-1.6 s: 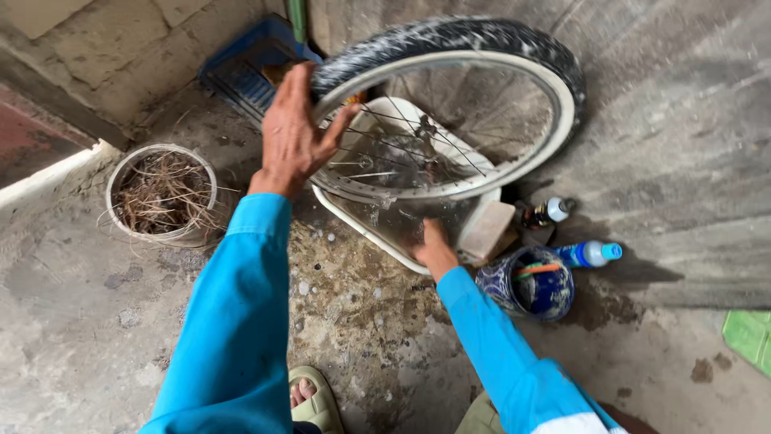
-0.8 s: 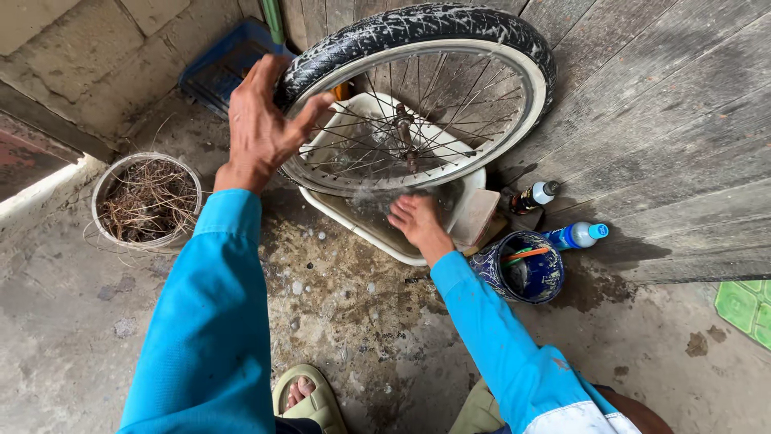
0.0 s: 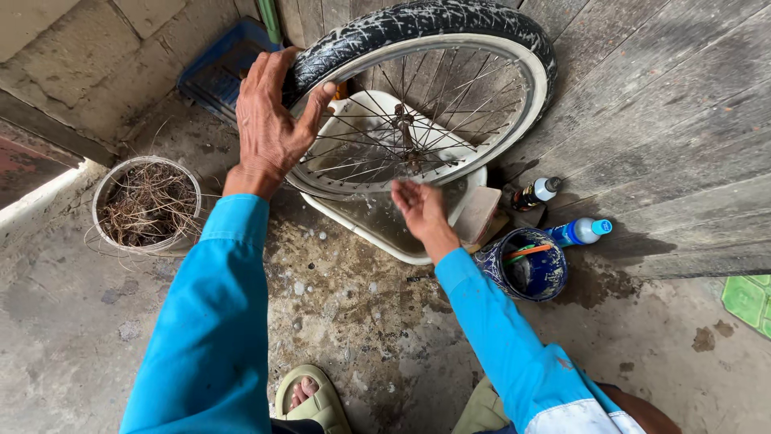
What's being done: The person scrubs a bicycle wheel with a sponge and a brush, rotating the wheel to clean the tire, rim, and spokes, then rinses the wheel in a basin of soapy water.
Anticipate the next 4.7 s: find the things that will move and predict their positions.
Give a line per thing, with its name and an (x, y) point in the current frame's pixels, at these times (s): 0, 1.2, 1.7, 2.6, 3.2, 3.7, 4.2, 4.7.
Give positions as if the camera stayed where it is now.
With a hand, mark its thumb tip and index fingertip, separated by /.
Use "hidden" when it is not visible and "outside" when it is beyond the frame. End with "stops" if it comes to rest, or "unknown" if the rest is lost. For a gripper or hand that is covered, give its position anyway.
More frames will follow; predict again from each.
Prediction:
left hand: (333, 86)/(295, 53) (315, 109)/(289, 79) (312, 106)/(281, 81) (325, 109)/(301, 60) (297, 135)/(277, 89) (304, 122)/(284, 82) (288, 146)/(269, 88) (295, 134)/(270, 74)
right hand: (418, 179)/(405, 178) (421, 194)/(412, 196) (430, 196)/(416, 200) (427, 191)/(410, 194) (425, 200)/(410, 205) (418, 196)/(402, 202) (418, 197)/(401, 200) (412, 198)/(397, 201)

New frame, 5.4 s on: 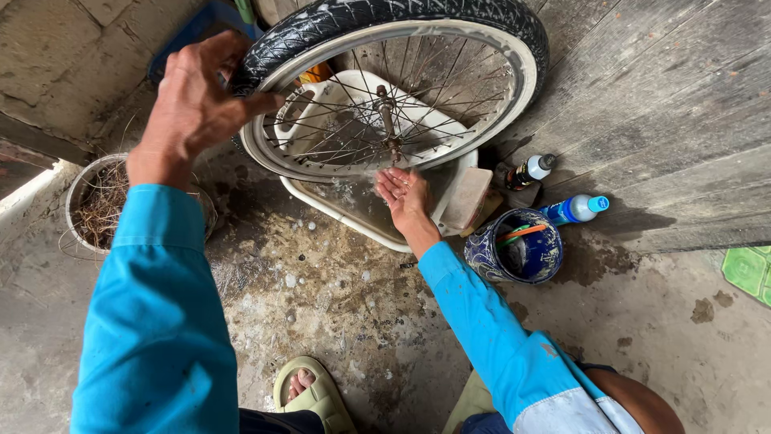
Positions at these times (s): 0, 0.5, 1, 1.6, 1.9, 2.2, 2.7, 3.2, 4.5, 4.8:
left hand: (277, 106)/(249, 45) (270, 119)/(237, 65) (266, 131)/(244, 83) (281, 109)/(254, 54) (262, 139)/(243, 103) (265, 130)/(241, 88) (259, 137)/(239, 91) (267, 106)/(237, 60) (273, 99)/(245, 65) (270, 100)/(246, 67)
right hand: (413, 166)/(389, 167) (410, 163)/(396, 164) (415, 174)/(394, 176) (409, 187)/(394, 191) (417, 176)/(395, 174) (413, 180)/(389, 182) (408, 185)/(393, 186) (407, 188)/(395, 191) (384, 168)/(384, 181) (445, 76)/(450, 79)

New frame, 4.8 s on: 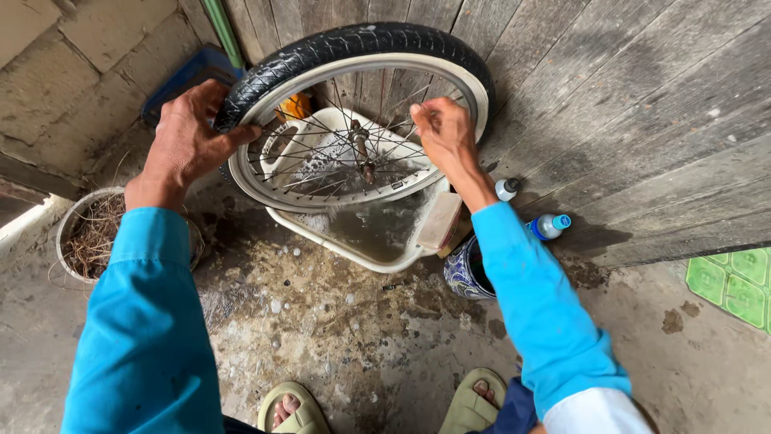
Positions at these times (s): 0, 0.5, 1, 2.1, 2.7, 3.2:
bicycle wheel with black tire: (359, 123) (351, 125) (344, 127) (352, 124) (357, 112) (363, 112)
left hand: (255, 135)/(233, 106) (293, 196)/(284, 188) (384, 247)/(382, 247) (267, 189)/(241, 187) (257, 143)/(229, 120) (261, 142)/(230, 122)
right hand: (416, 111)/(421, 113) (408, 125)/(417, 128) (402, 130)/(410, 131) (406, 123)/(417, 127) (411, 156)/(419, 152) (368, 184)/(354, 183)

